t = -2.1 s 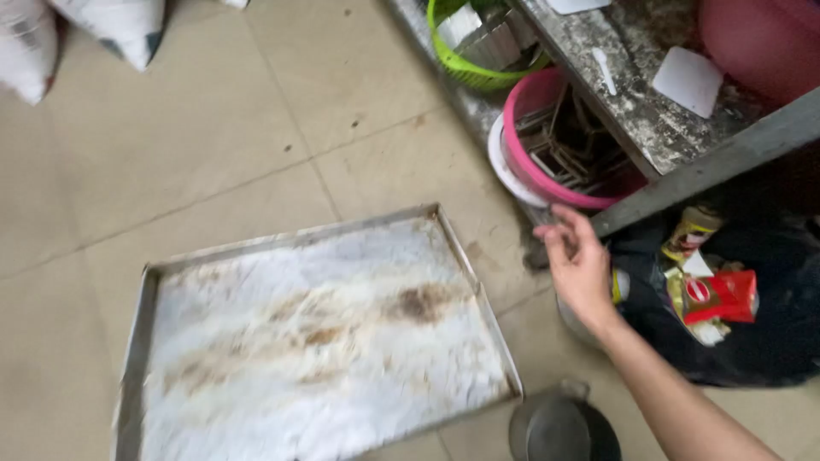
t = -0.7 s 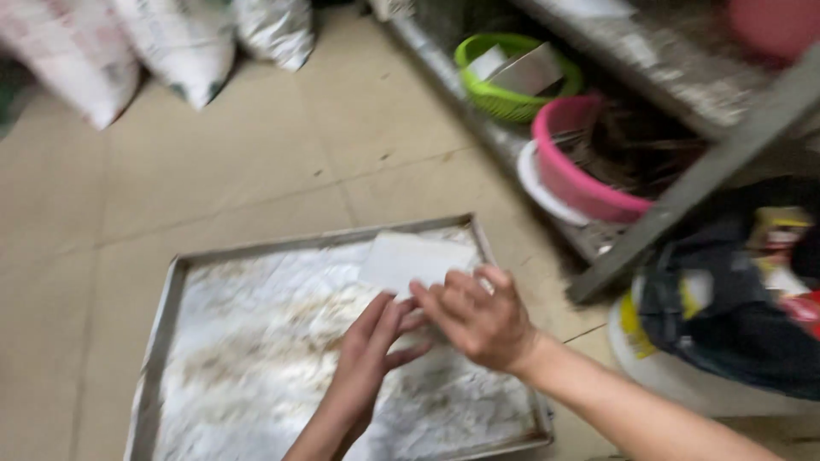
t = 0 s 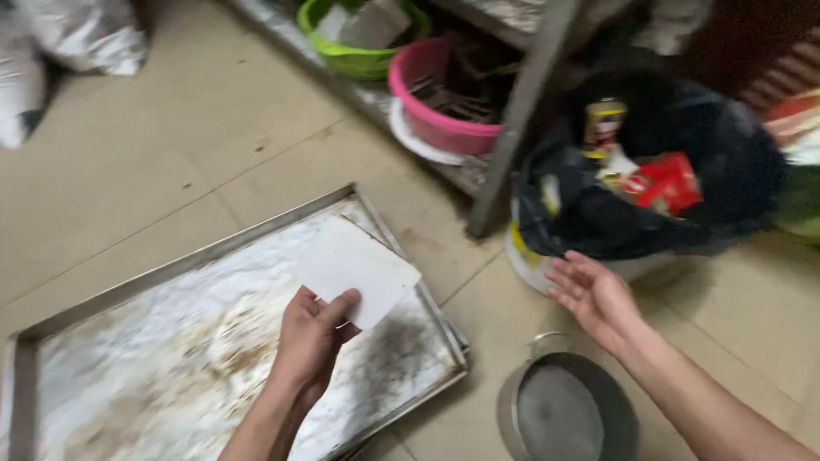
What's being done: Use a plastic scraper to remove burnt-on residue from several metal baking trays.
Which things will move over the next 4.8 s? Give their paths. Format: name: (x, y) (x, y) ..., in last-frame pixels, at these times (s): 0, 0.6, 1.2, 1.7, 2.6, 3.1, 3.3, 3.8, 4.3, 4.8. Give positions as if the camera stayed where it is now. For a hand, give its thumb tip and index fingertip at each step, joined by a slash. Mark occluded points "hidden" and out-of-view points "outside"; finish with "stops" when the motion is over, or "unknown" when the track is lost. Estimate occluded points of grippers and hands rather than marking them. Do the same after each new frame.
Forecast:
white plastic scraper: (357, 270) (681, 128) (667, 187) (502, 179) outside outside outside outside (39, 434) (128, 373)
metal baking tray with a dark burnt streak: (243, 352) (243, 352) (243, 352) (243, 352) (257, 320) (241, 319) (270, 323) (270, 327) (278, 316) (280, 312)
left hand: (353, 298)/(350, 286) (622, 143)/(675, 120) (609, 190)/(663, 190) (459, 214)/(465, 201) outside outside outside outside (62, 450)/(41, 451) (147, 400)/(112, 367)
right hand: (577, 267)/(568, 256) (647, 214)/(652, 228) (629, 238)/(642, 237) (596, 243)/(617, 249) (433, 266)/(435, 249) (433, 266)/(437, 260) (430, 267)/(435, 263) (431, 269)/(435, 265) (438, 269)/(443, 265) (442, 270)/(446, 263)

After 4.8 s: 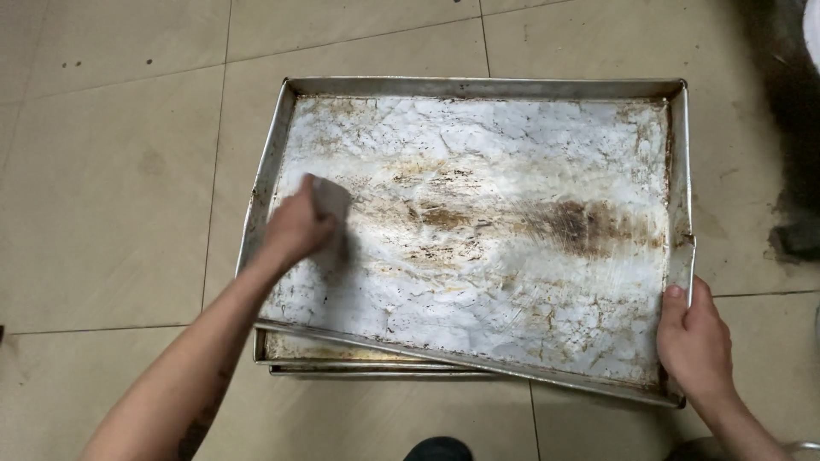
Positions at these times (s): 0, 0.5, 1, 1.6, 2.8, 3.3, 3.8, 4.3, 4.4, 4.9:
white plastic scraper: (329, 209) (433, 226) (389, 248) (431, 238) (521, 240) (319, 228) (409, 218) (583, 246) (530, 227) (476, 200)
metal baking tray with a dark burnt streak: (468, 227) (463, 233) (473, 240) (476, 242) (458, 241) (470, 238) (463, 247) (457, 246) (460, 242) (450, 239)
left hand: (319, 225)/(306, 179) (415, 243)/(418, 202) (399, 249)/(392, 218) (423, 254)/(418, 219) (510, 252)/(510, 221) (336, 227)/(311, 204) (414, 218)/(388, 188) (558, 275)/(560, 229) (517, 240)/(504, 193) (475, 209)/(470, 216)
right hand: (672, 295)/(675, 285) (666, 296)/(665, 288) (665, 299)/(663, 288) (658, 305)/(660, 288) (641, 300)/(645, 283) (654, 306)/(657, 289) stops

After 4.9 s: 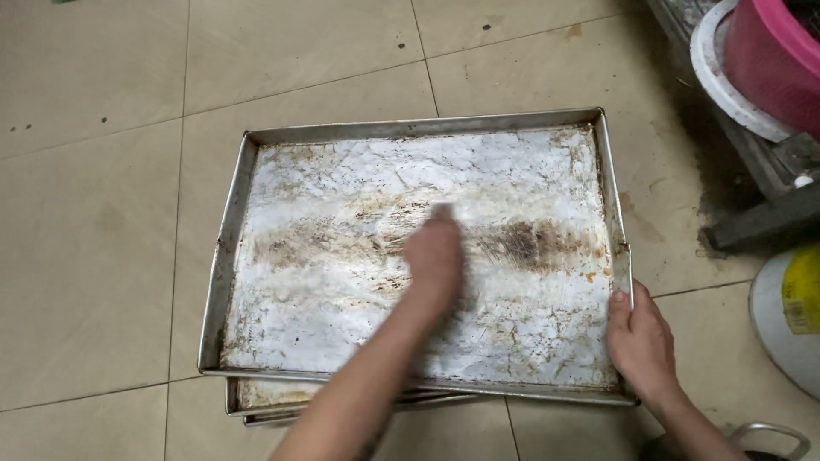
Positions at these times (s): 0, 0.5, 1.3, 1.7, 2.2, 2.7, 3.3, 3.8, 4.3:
white plastic scraper: (443, 220) (274, 176) (593, 234) (599, 242) (607, 226) (590, 199) (608, 346) (595, 334) (596, 354)
metal baking tray with a dark burnt streak: (418, 256) (433, 248) (441, 238) (469, 253) (485, 257) (493, 267) (474, 260) (475, 263) (494, 269)
left hand: (443, 229)/(440, 236) (269, 177)/(259, 170) (569, 233)/(592, 219) (582, 250)/(585, 239) (593, 237)/(584, 226) (573, 203)/(579, 195) (597, 330)/(596, 327) (596, 326)/(592, 325) (582, 336)/(581, 329)
right hand: (619, 297)/(620, 287) (628, 305)/(628, 295) (643, 300)/(621, 286) (668, 315)/(648, 294) (637, 401)/(631, 407) (644, 403)/(627, 413) (640, 399)/(625, 404) (639, 387)/(626, 399) (658, 389)/(620, 403)

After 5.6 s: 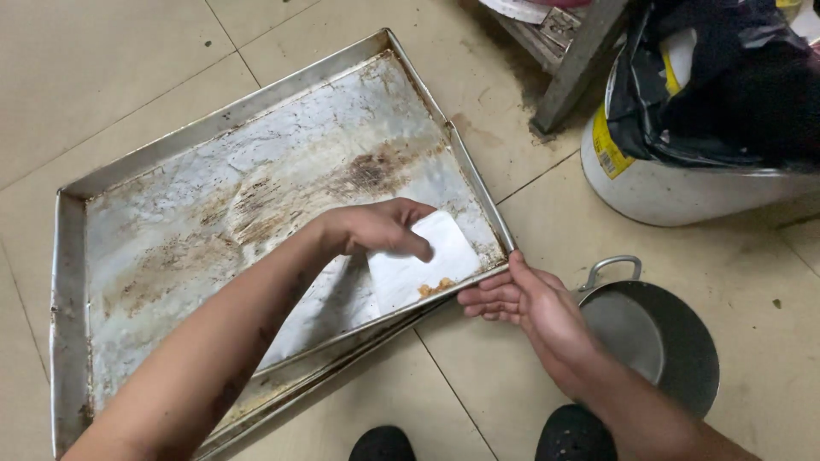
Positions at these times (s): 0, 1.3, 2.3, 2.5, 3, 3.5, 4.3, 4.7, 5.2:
white plastic scraper: (422, 262) outside outside outside outside outside (119, 337) (104, 364) (178, 336)
metal baking tray with a dark burnt streak: (269, 224) (293, 182) (147, 271) outside outside outside outside stops
metal baking tray with brown spots: (275, 387) (275, 387) (275, 387) (275, 387) (275, 387) (275, 387) (275, 387) (238, 243) (256, 233)
left hand: (422, 259)/(436, 247) outside outside outside outside outside (84, 340)/(96, 334) (86, 366)/(72, 361) (189, 345)/(159, 331)
right hand: (519, 254)/(481, 288) (539, 238)/(527, 235) unknown

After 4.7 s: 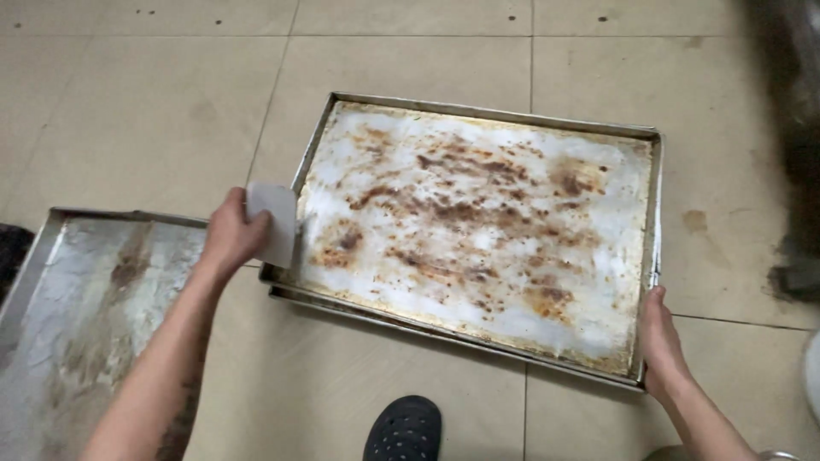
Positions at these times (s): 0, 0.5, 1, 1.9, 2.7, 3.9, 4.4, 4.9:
white plastic scraper: (273, 223) (336, 241) (453, 212) (324, 153) (364, 101) (635, 171) (586, 144) (647, 274)
metal baking tray with brown spots: (468, 224) (473, 221) (477, 229) (482, 247) (470, 249) (451, 253) (438, 242) (431, 235)
left hand: (263, 218)/(253, 204) (340, 255)/(325, 227) (457, 221)/(443, 192) (337, 149)/(322, 124) (365, 123)/(358, 104) (611, 177)/(608, 166) (566, 148)/(577, 135) (638, 249)/(650, 247)
right hand: (660, 288)/(634, 296) (659, 296)/(669, 289) (677, 289)/(685, 280) (689, 301)/(694, 290) (685, 303)/(693, 289) (679, 305)/(687, 290) (673, 303)/(683, 288) (680, 303)/(678, 288)

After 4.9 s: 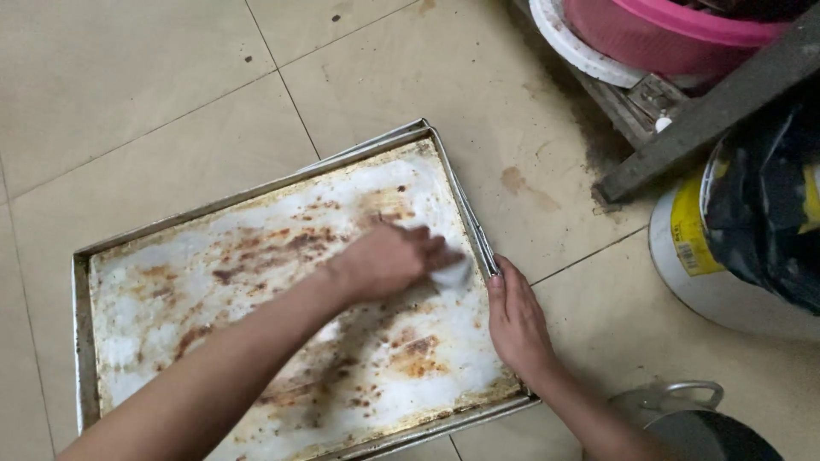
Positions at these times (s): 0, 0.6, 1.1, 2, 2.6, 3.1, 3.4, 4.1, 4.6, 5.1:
white plastic scraper: (450, 270) (474, 343) (438, 210) (478, 301) (448, 346) (451, 301) (457, 340) (508, 343) (476, 345) (498, 333)
metal baking tray with brown spots: (295, 314) (289, 318) (292, 304) (305, 303) (296, 315) (302, 325) (314, 320) (306, 318) (303, 341) (281, 339)
left hand: (429, 254)/(440, 243) (440, 323)/(461, 312) (412, 213)/(430, 212) (478, 307)/(470, 274) (453, 363)/(446, 359) (452, 322)/(427, 291) (439, 340)/(428, 324) (479, 358)/(493, 322) (474, 345)/(486, 325) (503, 314)/(510, 302)
right hand: (495, 276)/(494, 256) (508, 287)/(507, 263) (518, 393)/(500, 412) (535, 369)/(510, 399) (530, 360)/(502, 384) (528, 373)/(499, 394) (521, 375)/(494, 399) (526, 373)/(500, 395) (549, 359)/(509, 392) (521, 376)/(493, 386)

